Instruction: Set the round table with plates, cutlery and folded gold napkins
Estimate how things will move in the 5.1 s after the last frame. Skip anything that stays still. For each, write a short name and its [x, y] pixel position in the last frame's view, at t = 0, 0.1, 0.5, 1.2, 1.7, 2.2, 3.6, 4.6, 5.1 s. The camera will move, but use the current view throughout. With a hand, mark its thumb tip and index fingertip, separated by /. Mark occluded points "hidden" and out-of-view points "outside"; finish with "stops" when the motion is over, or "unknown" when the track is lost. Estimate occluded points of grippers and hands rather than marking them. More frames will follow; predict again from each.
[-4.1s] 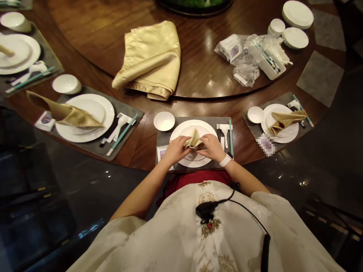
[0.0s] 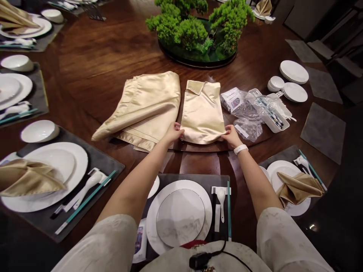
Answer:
gold satin napkin: [202, 113] [202, 111] [201, 115] [200, 122] [199, 122] [200, 117] [200, 127] [204, 131] [203, 133]
left hand: [185, 130]/[181, 126] [184, 130]/[182, 122] [178, 140]/[182, 136] [182, 143]/[179, 138] [184, 144]/[178, 132] [178, 138]/[181, 132] [182, 140]/[181, 128] [182, 144]/[184, 139] [182, 148]/[184, 146]
right hand: [220, 136]/[224, 128] [222, 136]/[222, 128] [220, 143]/[216, 144] [221, 143]/[223, 142] [221, 142]/[222, 138] [222, 138]/[218, 136] [221, 138]/[220, 131] [223, 148]/[218, 147] [223, 150]/[219, 148]

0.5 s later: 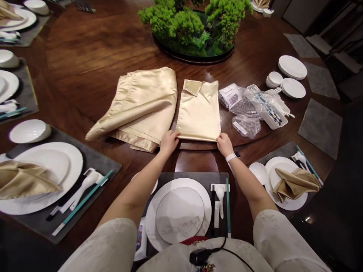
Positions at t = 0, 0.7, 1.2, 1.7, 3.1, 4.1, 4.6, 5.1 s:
gold satin napkin: [199, 112] [199, 119] [197, 119] [198, 115] [198, 125] [202, 128] [201, 131] [202, 126]
left hand: [176, 138]/[180, 134] [180, 141]/[177, 136] [182, 141]/[176, 129] [176, 136]/[179, 130] [180, 138]/[179, 125] [181, 142]/[183, 137] [180, 146]/[182, 143] [182, 130]/[179, 123]
right hand: [218, 141]/[215, 142] [220, 140]/[222, 140] [220, 140]/[221, 136] [221, 135]/[217, 134] [219, 136]/[219, 129] [222, 146]/[217, 144] [222, 147]/[218, 146] [221, 134]/[223, 134]

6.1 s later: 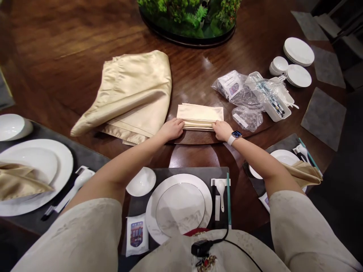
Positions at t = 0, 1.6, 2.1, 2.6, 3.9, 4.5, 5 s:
gold satin napkin: [200, 118] [190, 132] [186, 128] [186, 128] [189, 119] [198, 134] [201, 129]
left hand: [182, 128]/[184, 128] [195, 136]/[199, 130] unknown
right hand: [216, 131]/[214, 128] [201, 136]/[200, 133] [195, 120]/[196, 124] [196, 123]/[198, 123] [195, 118]/[194, 113] [205, 143]/[204, 137] [208, 141]/[204, 137]

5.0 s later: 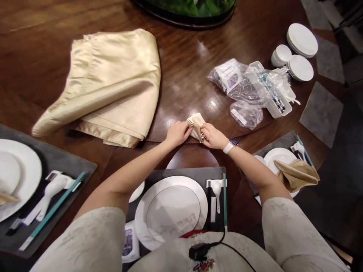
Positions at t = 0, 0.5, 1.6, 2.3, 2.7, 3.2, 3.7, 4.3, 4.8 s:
gold satin napkin: [196, 126] [199, 126] [194, 123] [186, 207] [184, 206] [178, 204] [177, 200] stops
left hand: [192, 129]/[189, 129] [195, 125]/[190, 127] [187, 129]/[185, 120] [169, 197]/[175, 189] [171, 213]/[176, 206] [138, 212]/[148, 200] [140, 207]/[143, 197] [135, 211]/[141, 203] [130, 216]/[138, 207]
right hand: [203, 139]/[199, 135] [203, 120]/[203, 121] [202, 134]/[198, 133] [189, 238]/[190, 222] [182, 231]/[188, 219] [193, 215]/[194, 214] [197, 210]/[196, 210] [204, 204]/[202, 203] [203, 204]/[200, 202]

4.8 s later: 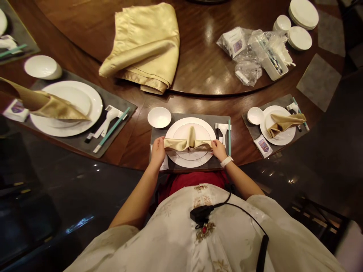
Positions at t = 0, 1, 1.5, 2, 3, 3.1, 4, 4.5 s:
large white marbled plate: [304, 12] [304, 12] [304, 12] [304, 12] [304, 12] [304, 12] [302, 24] [301, 29]
left hand: [161, 139]/[164, 138] [162, 140]/[163, 139] [154, 142]/[154, 138] [191, 144]/[191, 142] unknown
right hand: [212, 142]/[209, 143] [216, 138]/[214, 141] [237, 151]/[232, 154] [314, 202]/[302, 202] [332, 142]/[324, 145] [330, 133]/[325, 137] unknown

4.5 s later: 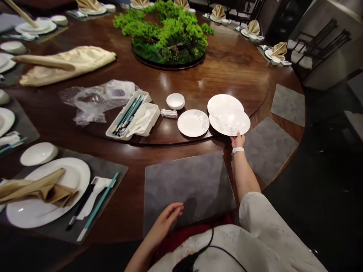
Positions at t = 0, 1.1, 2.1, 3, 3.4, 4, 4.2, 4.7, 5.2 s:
large white marbled plate: [230, 121] [187, 188] [186, 192] stops
small white marbled plate: [193, 122] [193, 122] [195, 125] [183, 191] [184, 189] stops
large white marbled plate: [225, 106] [225, 106] [225, 106] [225, 106] [225, 106] [225, 106] [225, 106] [225, 109] [243, 122]
small white marbled plate: hidden hidden hidden [194, 122] [194, 122] [194, 122] [194, 122] [193, 123] [208, 145]
left hand: [181, 207]/[183, 206] [161, 192]/[163, 187] [173, 176]/[174, 175] [168, 193]/[172, 185] unknown
right hand: [238, 132]/[239, 130] [211, 181]/[211, 178] [203, 137]/[204, 137] [181, 213]/[181, 212] [179, 220]/[178, 222] [215, 207]/[214, 207] [233, 181]/[232, 182] [231, 118]/[233, 123] [252, 129]/[252, 129]

